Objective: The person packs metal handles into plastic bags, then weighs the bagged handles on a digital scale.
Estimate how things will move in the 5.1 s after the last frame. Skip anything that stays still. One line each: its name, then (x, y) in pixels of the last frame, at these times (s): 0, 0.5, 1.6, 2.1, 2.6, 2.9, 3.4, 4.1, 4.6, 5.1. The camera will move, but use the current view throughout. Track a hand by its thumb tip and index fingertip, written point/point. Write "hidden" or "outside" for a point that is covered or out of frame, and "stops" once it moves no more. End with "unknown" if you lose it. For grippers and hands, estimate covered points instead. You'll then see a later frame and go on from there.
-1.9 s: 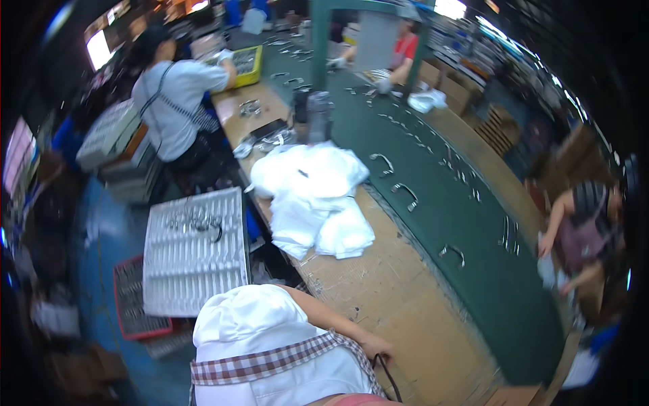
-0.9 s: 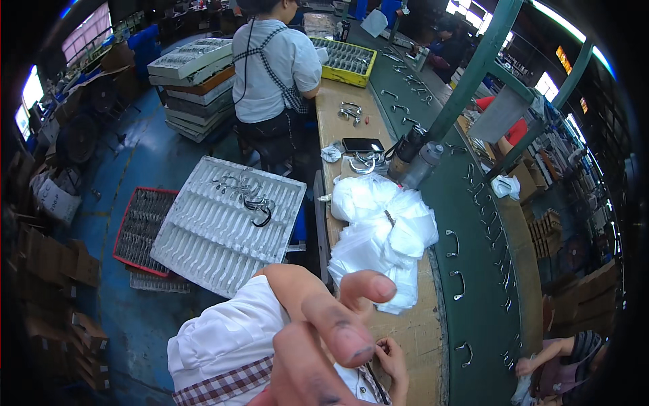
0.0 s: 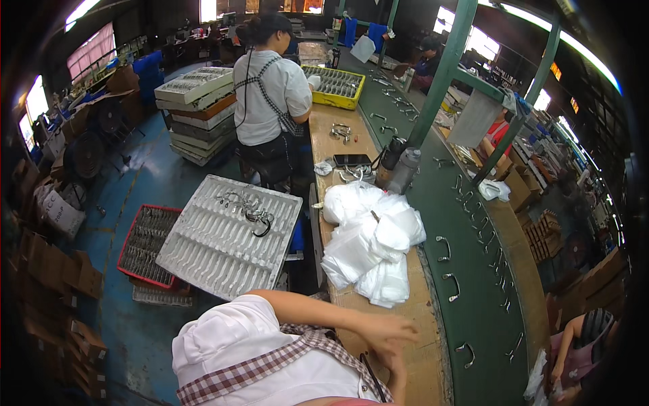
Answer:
curved chrome handle: (467, 354) (467, 354) (467, 361) (434, 348) (407, 328) (402, 331) (422, 322) (400, 343) stops
curved chrome handle: (453, 286) (453, 286) (453, 286) (453, 286) (453, 286) (453, 286) (453, 286) (453, 286) (450, 333) (405, 327)
small clear plastic bag: hidden hidden hidden hidden (414, 291) (421, 296) (450, 310) (436, 331) stops
left hand: (393, 354)/(418, 338) (374, 360)/(399, 349) (384, 309)/(394, 296) (385, 292)/(389, 288) (395, 289)/(397, 285) (396, 293)/(402, 293) (398, 320)/(404, 319) (377, 296)/(382, 291) (385, 292)/(383, 289) (393, 296)/(397, 290)
right hand: (370, 345)/(372, 340) (374, 346)/(373, 341) (456, 385)/(465, 372) (430, 351)/(434, 349) (426, 320)/(427, 317) (426, 319)/(426, 317) (426, 327)/(426, 328) (449, 333)/(453, 322) (438, 340)/(440, 337) (433, 313)/(432, 312)

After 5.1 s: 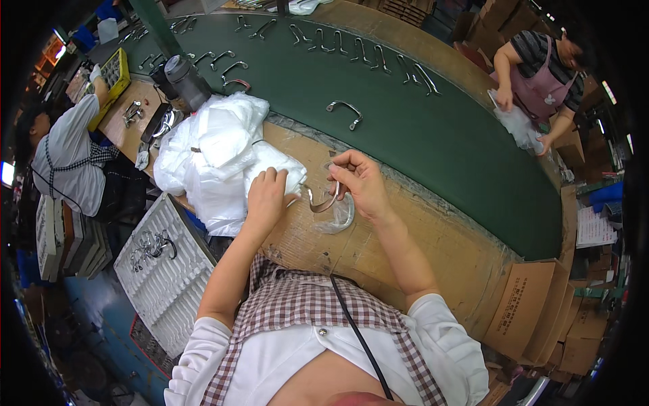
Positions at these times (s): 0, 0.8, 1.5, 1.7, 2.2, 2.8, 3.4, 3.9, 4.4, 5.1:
curved chrome handle: (324, 203) (314, 217) hidden hidden hidden hidden hidden hidden hidden hidden
curved chrome handle: (346, 111) (346, 111) (346, 111) (356, 116) (314, 178) hidden hidden hidden hidden hidden
curved chrome handle: (236, 84) (236, 84) (236, 84) (236, 84) (236, 84) (236, 84) (257, 87) (295, 166) (312, 177) hidden
curved chrome handle: (234, 67) (234, 67) (234, 67) (234, 67) (234, 67) (234, 67) (234, 67) (234, 67) (234, 67) (265, 86)
small clear plastic bag: hidden (296, 178) (328, 200) (328, 200) (328, 200) hidden hidden hidden hidden hidden
small clear plastic bag: hidden hidden hidden hidden (304, 159) (321, 210) (321, 210) (321, 210) hidden hidden
small clear plastic bag: hidden hidden hidden hidden hidden hidden hidden (294, 183) (329, 200) (332, 208)
left hand: (287, 184)/(283, 175) (298, 197)/(299, 194) (276, 188)/(275, 183) (279, 180)/(275, 177) (305, 192)/(305, 188) (283, 193)/(283, 186) (279, 184)/(276, 179) (288, 179)/(288, 175) (289, 192)/(288, 185) (276, 181)/(272, 179)
right hand: (331, 169)/(330, 167) (330, 179)/(329, 176) (370, 144)/(358, 131) (372, 150)/(362, 141) (328, 179)/(328, 174) (315, 197)/(309, 190) (277, 101)/(267, 98) (313, 149)/(313, 152) (328, 213)/(323, 207) (299, 104)/(289, 99)

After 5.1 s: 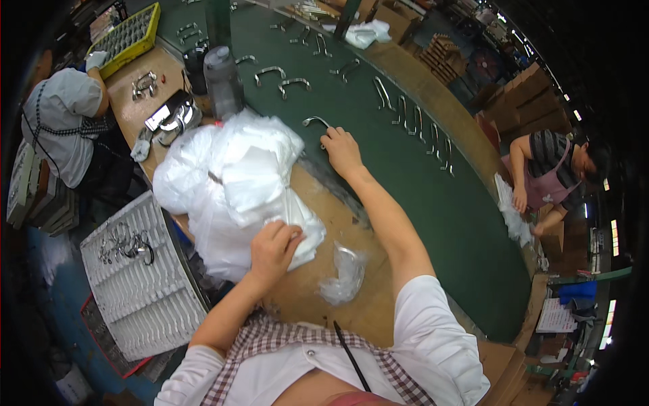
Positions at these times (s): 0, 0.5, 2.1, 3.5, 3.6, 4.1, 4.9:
curved chrome handle: (316, 122) (367, 261) hidden hidden hidden hidden hidden
curved chrome handle: (294, 83) (294, 83) (368, 213) hidden hidden hidden hidden
curved chrome handle: (270, 72) (270, 72) (270, 72) (298, 88) (317, 103) (362, 271) hidden
small clear plastic bag: hidden (333, 252) (345, 276) hidden hidden hidden hidden
small clear plastic bag: hidden hidden hidden hidden hidden (324, 246) (344, 266)
left hand: (300, 236)/(297, 233) (327, 246)/(328, 245) (303, 232)/(304, 228) (308, 247)/(304, 242) (308, 242)/(305, 238) (319, 248)/(319, 246) (303, 242)/(300, 238)
right hand: (336, 147)/(326, 138) (372, 217)/(371, 221) (358, 175)/(359, 176) (323, 110)/(314, 99) (335, 129)/(330, 124) (353, 222)/(353, 221) (317, 155)/(312, 146)

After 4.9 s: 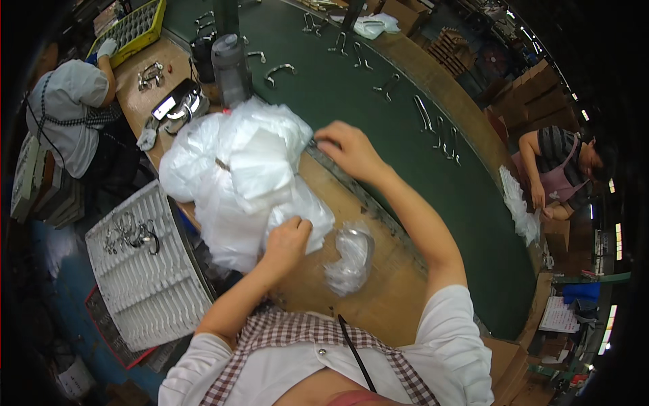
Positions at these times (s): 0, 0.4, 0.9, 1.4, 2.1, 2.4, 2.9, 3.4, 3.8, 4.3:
curved chrome handle: (280, 70) (286, 75) (371, 177) (366, 270) hidden hidden hidden hidden hidden hidden
curved chrome handle: (256, 55) (256, 55) (256, 55) (256, 55) (256, 55) (271, 61) (358, 171) (372, 291) hidden hidden
small clear plastic bag: hidden hidden hidden hidden hidden hidden hidden (339, 240) (347, 261) hidden
left hand: (309, 234)/(306, 230) (314, 242)/(311, 237) (307, 218)/(307, 215) (351, 257)/(350, 255) (311, 235)/(306, 232) (312, 244)/(309, 239) (312, 232)/(311, 227) (344, 270)/(345, 267) (312, 238)/(316, 228) (314, 241)/(308, 238)
right hand: (323, 147)/(318, 138) (309, 90)/(298, 77) (369, 149)/(369, 150) (355, 267)/(360, 265) (309, 123)/(303, 109) (286, 79)/(277, 68) (361, 146)/(360, 144) (357, 266)/(360, 266) (349, 278)/(346, 272) (294, 89)/(289, 78)

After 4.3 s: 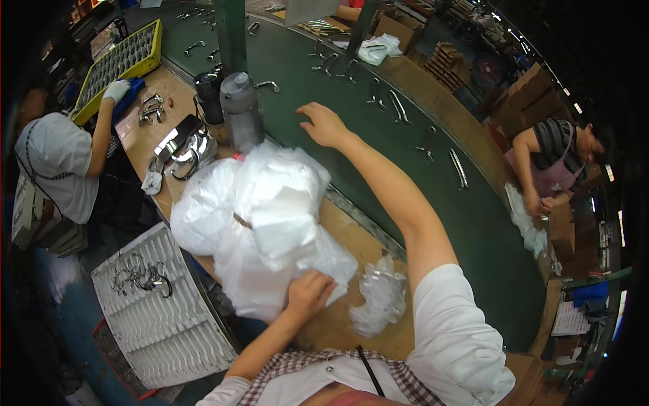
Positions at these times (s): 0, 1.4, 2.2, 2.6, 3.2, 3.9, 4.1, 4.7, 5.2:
curved chrome handle: (268, 85) (421, 341) hidden hidden hidden hidden hidden hidden hidden
bundle of bagged handles: (378, 297) (378, 297) (376, 295) (375, 301) (366, 299) (397, 330) (394, 331) (398, 339) (388, 333)
left hand: (334, 284)/(328, 283) (363, 303)/(365, 303) (368, 304)/(368, 297) (360, 300)/(356, 292) (353, 321)/(361, 304) (376, 342)/(374, 302) (384, 347)/(384, 305) (389, 345)/(400, 317) (387, 330)/(392, 310)
right hand: (302, 126)/(296, 113) (395, 289)/(396, 289) (395, 278)/(395, 269) (382, 280)/(380, 270) (358, 295)/(358, 283) (400, 332)/(406, 322) (388, 336)/(400, 324) (419, 337)/(409, 324) (417, 319)/(410, 308)

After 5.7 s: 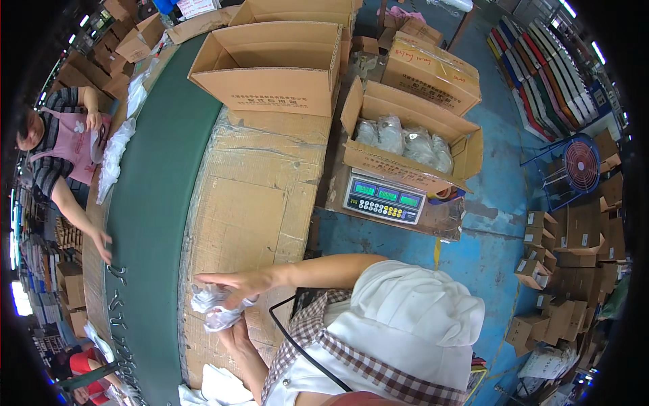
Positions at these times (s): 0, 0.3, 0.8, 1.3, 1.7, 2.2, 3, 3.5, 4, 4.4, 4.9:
bundle of bagged handles: (219, 306) (211, 282) (212, 285) (210, 284) (215, 280) (213, 280) (220, 274) (223, 284) (255, 228) (378, 100) (370, 118)
left hand: (213, 307)/(214, 293) (214, 284)/(215, 275) (210, 288)/(208, 283) (204, 292)/(201, 293) (211, 288)/(208, 290) (231, 283)/(203, 288) (227, 277)/(202, 280) (218, 291)/(213, 290) (251, 281)/(227, 265) (281, 276)/(271, 261) (283, 278)/(276, 264)
right hand: (223, 299)/(201, 279) (212, 263)/(205, 258) (260, 310)/(247, 307) (248, 279)/(248, 278) (217, 269)/(219, 264) (206, 268)/(204, 263) (207, 240)/(202, 248) (217, 278)/(204, 259) (263, 220)/(251, 196) (386, 104)/(379, 95) (372, 124)/(383, 113)

